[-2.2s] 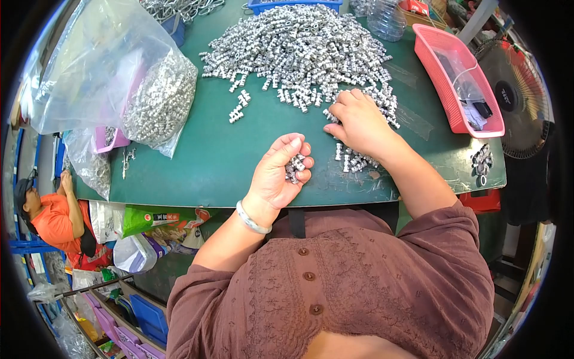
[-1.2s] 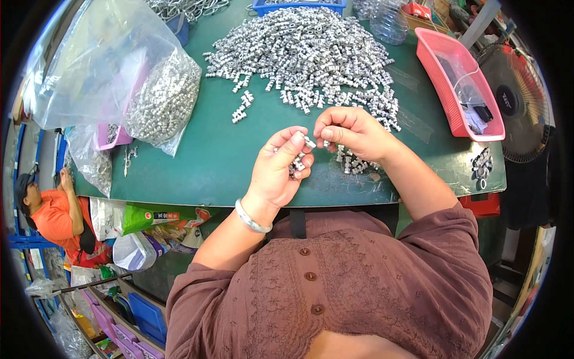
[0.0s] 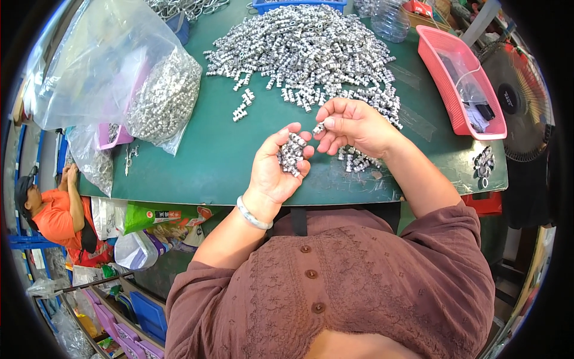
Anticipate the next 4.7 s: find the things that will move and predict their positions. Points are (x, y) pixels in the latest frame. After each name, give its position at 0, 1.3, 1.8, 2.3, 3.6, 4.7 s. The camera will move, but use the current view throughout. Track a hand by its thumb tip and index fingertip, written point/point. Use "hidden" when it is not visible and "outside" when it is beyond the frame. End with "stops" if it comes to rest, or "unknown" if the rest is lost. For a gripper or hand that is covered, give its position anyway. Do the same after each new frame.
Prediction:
handful of small silver metal fittings: (291, 155) (293, 155) (264, 153) hidden hidden hidden
small silver metal fitting: (318, 128) (296, 136) hidden hidden hidden hidden
left hand: (287, 130)/(295, 126) (288, 132)/(296, 134) (261, 128)/(262, 122) unknown
right hand: (326, 122)/(320, 121) (334, 116)/(321, 108) (333, 112)/(326, 87) (325, 123)/(323, 94) (320, 148)/(320, 138) (321, 136)/(317, 137)

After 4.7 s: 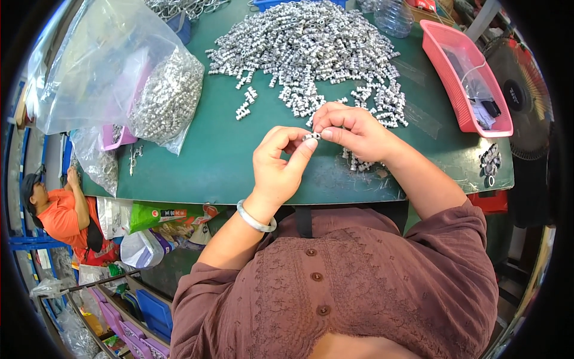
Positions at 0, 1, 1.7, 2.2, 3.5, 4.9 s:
handful of small silver metal fittings: (312, 136) (285, 152) (294, 149) (289, 150) (300, 147) (289, 163)
left hand: (311, 143)/(308, 138) (281, 135)/(289, 130) (288, 133)/(297, 126) (284, 133)/(294, 130) (294, 133)/(297, 129) (293, 136)/(292, 138)
right hand: (325, 134)/(321, 135) (329, 128)/(325, 122) (324, 123)/(312, 111) (324, 126)/(323, 120) (331, 112)/(320, 98) (323, 132)/(322, 122)

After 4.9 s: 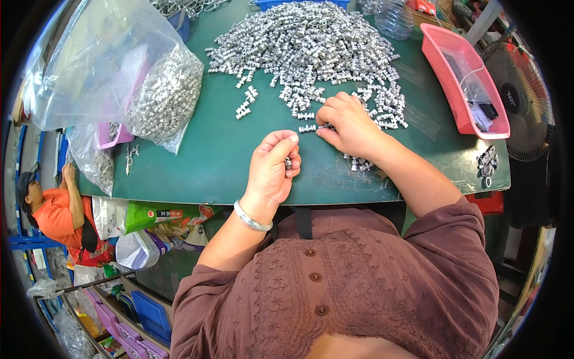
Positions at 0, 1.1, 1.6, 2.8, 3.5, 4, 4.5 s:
handful of small silver metal fittings: (289, 163) (290, 160) (280, 156) (289, 149) (286, 152) (299, 162) (296, 161)
small silver metal fitting: hidden hidden hidden hidden (335, 130) (319, 134) (308, 134)
left hand: (294, 136)/(293, 138) (292, 132)/(296, 125) (278, 129)/(289, 127) (310, 138)/(308, 134) (283, 131)/(294, 129) (300, 136)/(307, 139) (296, 135)/(300, 131)
right hand: (322, 132)/(322, 123) (315, 138)/(312, 126) (316, 130)/(317, 123) (322, 133)/(312, 116) (338, 132)/(335, 124) (325, 141)/(325, 132) (323, 139)/(319, 122)

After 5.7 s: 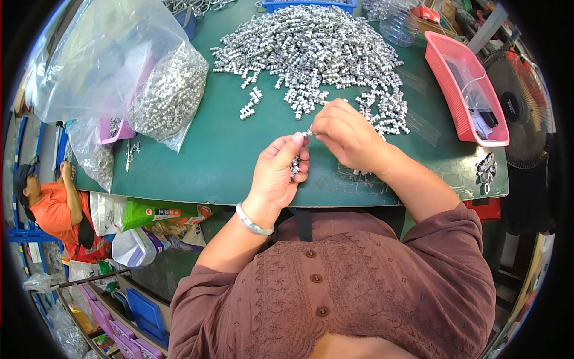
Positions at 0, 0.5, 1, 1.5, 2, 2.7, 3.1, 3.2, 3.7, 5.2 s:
handful of small silver metal fittings: (295, 166) (291, 168) (290, 159) (290, 153) (302, 164) (298, 161) (303, 159) (303, 160) (301, 161) (294, 166)
small silver metal fitting: hidden hidden hidden (327, 132) (318, 139) hidden hidden hidden hidden hidden
small silver metal fitting: hidden hidden hidden hidden hidden (325, 121) (316, 132) (312, 131) (312, 135) hidden
left hand: (297, 138)/(302, 140) (290, 138)/(300, 136) (280, 133)/(294, 133) (314, 149)/(309, 137) (307, 136)/(311, 132) (299, 136)/(305, 128) (302, 133)/(309, 131) (300, 132)/(308, 134) (297, 134)/(305, 134) (297, 140)/(299, 132)
right hand: (323, 136)/(316, 127) (332, 132)/(329, 120) (346, 124)/(348, 118) (337, 132)/(337, 128) (337, 120)/(329, 116) (334, 121)/(327, 106) (335, 122)/(326, 109) (343, 112)/(335, 102) (338, 111)/(333, 96) (324, 128)/(321, 119)

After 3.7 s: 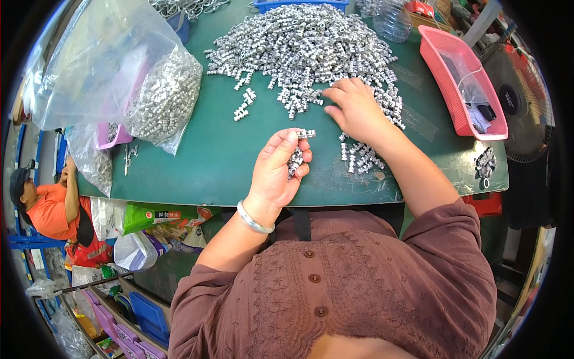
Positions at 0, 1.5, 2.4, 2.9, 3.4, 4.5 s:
handful of small silver metal fittings: (295, 161) (288, 166) (286, 158) (296, 163) (289, 159) (285, 153)
left hand: (290, 133)/(298, 133) (291, 139)/(293, 132) (276, 132)/(290, 130) (291, 133)/(300, 132) (282, 132)/(294, 135) (304, 144)/(299, 137)
right hand: (332, 109)/(327, 94) (318, 126)/(315, 118) (327, 133)/(322, 127) (319, 139)/(316, 125) (315, 118)/(299, 98) (318, 140)/(295, 115)

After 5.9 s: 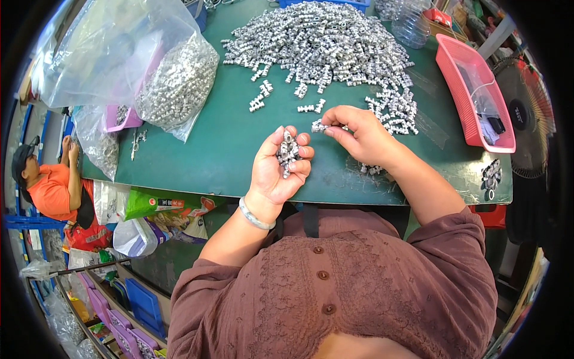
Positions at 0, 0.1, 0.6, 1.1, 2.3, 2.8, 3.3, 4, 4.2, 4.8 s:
handful of small silver metal fittings: (287, 153) (288, 153) (296, 155) (307, 161) (295, 160) (302, 151) (299, 150) (289, 158) (270, 155) hidden
left hand: (280, 128)/(290, 133) (280, 128)/(291, 132) (290, 127)/(301, 129) (309, 131)/(312, 126) (299, 135)/(298, 126) (298, 125)/(304, 123) (291, 123)/(301, 125) (289, 130)/(295, 130) (266, 127)/(272, 125) unknown
right hand: (330, 131)/(329, 125) (330, 130)/(328, 123) (333, 126)/(326, 120) (332, 125)/(323, 128) (332, 123)/(330, 120) (337, 119)/(333, 116) (347, 116)/(342, 106) (350, 18)/(346, 17) outside (396, 104)/(391, 95)

